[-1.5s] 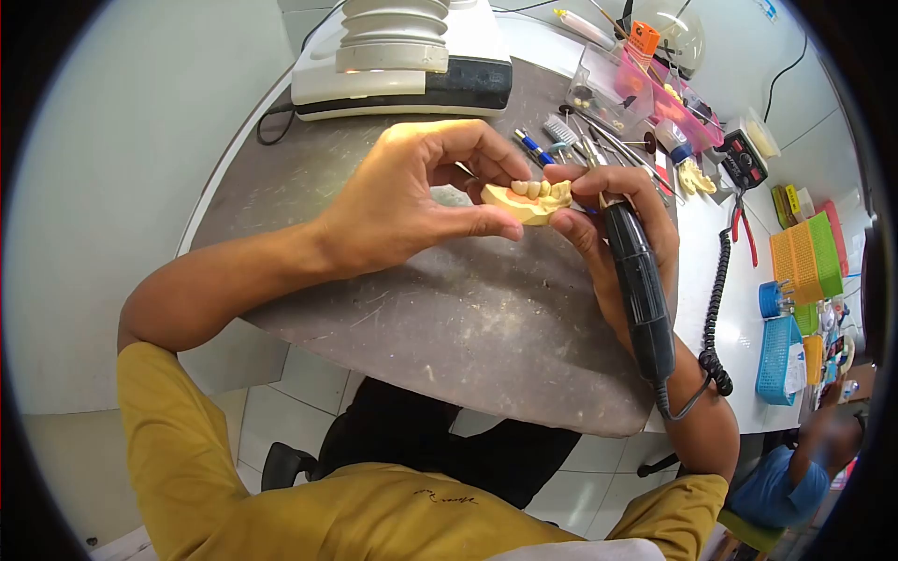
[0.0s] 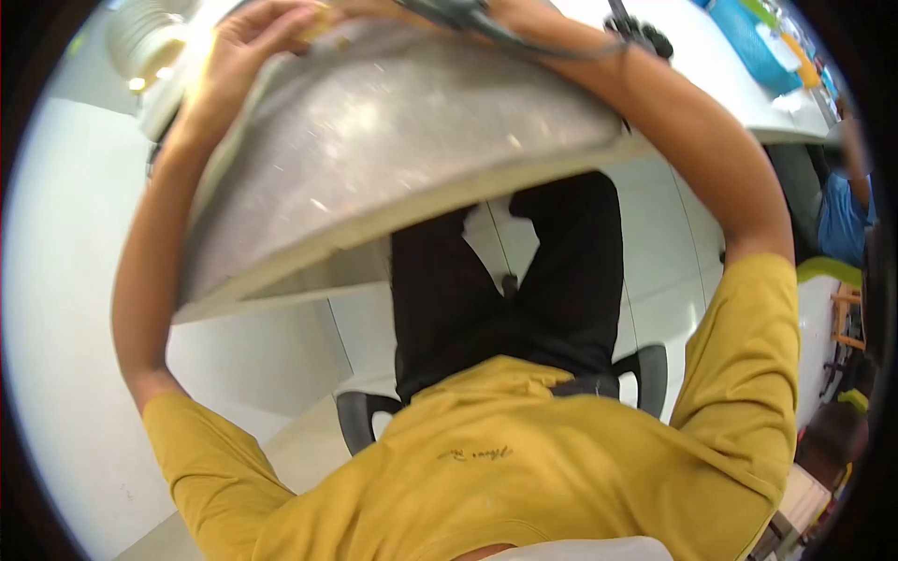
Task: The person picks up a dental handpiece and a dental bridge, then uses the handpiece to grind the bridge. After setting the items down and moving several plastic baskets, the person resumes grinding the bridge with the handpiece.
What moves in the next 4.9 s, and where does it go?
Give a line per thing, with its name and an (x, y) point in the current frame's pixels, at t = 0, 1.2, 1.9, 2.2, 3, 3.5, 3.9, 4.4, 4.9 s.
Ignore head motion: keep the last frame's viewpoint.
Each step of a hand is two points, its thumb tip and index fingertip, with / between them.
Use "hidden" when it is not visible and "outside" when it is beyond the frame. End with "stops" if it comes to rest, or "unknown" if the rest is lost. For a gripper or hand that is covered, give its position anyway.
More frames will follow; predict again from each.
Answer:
black dental handpiece: hidden (386, 2) (376, 3) (365, 7) (360, 9) (362, 14) (351, 12) outside outside
yellow dental jaw model: hidden (302, 40) (308, 38) (310, 43) (312, 45) (298, 60) (291, 53) (298, 45) (298, 45)
small dental bridge: hidden (277, 41) (282, 48) (284, 56) (287, 59) (239, 34) (234, 33) (249, 35) (255, 36)

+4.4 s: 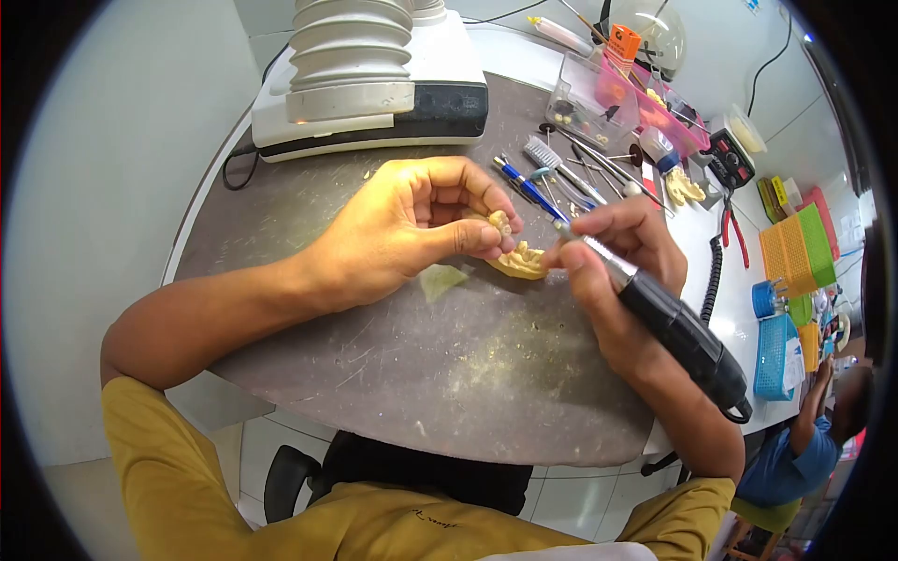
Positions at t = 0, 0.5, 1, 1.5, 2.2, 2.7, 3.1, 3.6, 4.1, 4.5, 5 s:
black dental handpiece: (659, 311) (641, 330) (626, 335) (624, 331) (630, 335) (635, 338) (698, 310) (660, 352) (641, 351) (633, 349) (640, 352)
small dental bridge: (501, 224) (503, 228) (505, 233) (504, 233) (503, 235) (505, 235) (502, 202) (504, 218) (511, 230) (515, 236) (515, 241)
left hand: (503, 232)/(509, 216) (504, 236)/(510, 219) (504, 240)/(509, 223) (506, 240)/(511, 223) (503, 241)/(508, 222) (509, 239)/(507, 219) (510, 208)/(513, 186) (504, 219)/(517, 205) (506, 230)/(522, 218) (508, 235)/(519, 225) (514, 241)/(520, 233)
right hand: (572, 241)/(582, 220) (547, 278)/(567, 259) (537, 276)/(549, 258) (535, 276)/(545, 258) (535, 279)/(543, 254) (536, 273)/(554, 256) (613, 226)/(615, 220) (559, 268)/(577, 256) (540, 280)/(563, 261) (533, 282)/(550, 261) (539, 282)/(555, 265)

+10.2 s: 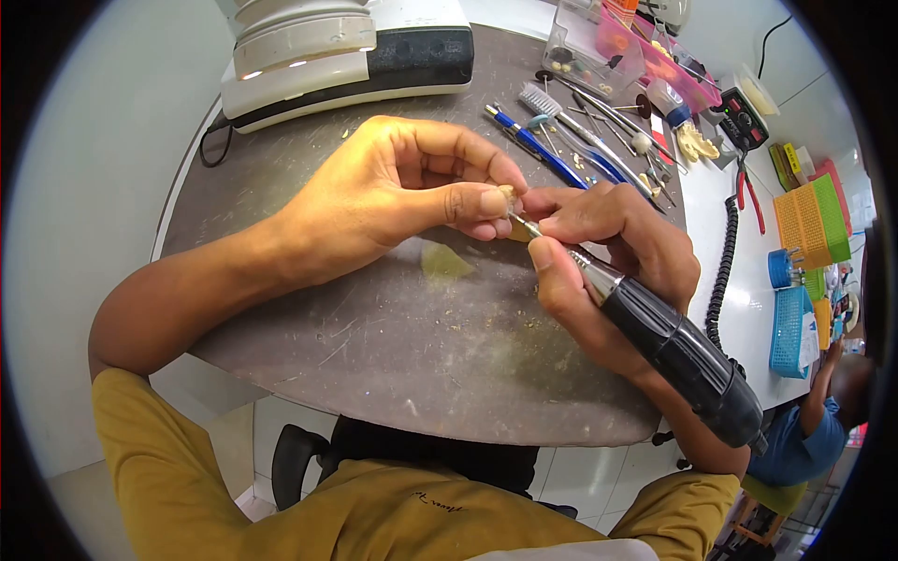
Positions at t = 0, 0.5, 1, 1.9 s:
right hand: (542, 243)/(556, 228) (543, 247)/(557, 232) (554, 252)/(570, 242) (540, 248)/(550, 230)

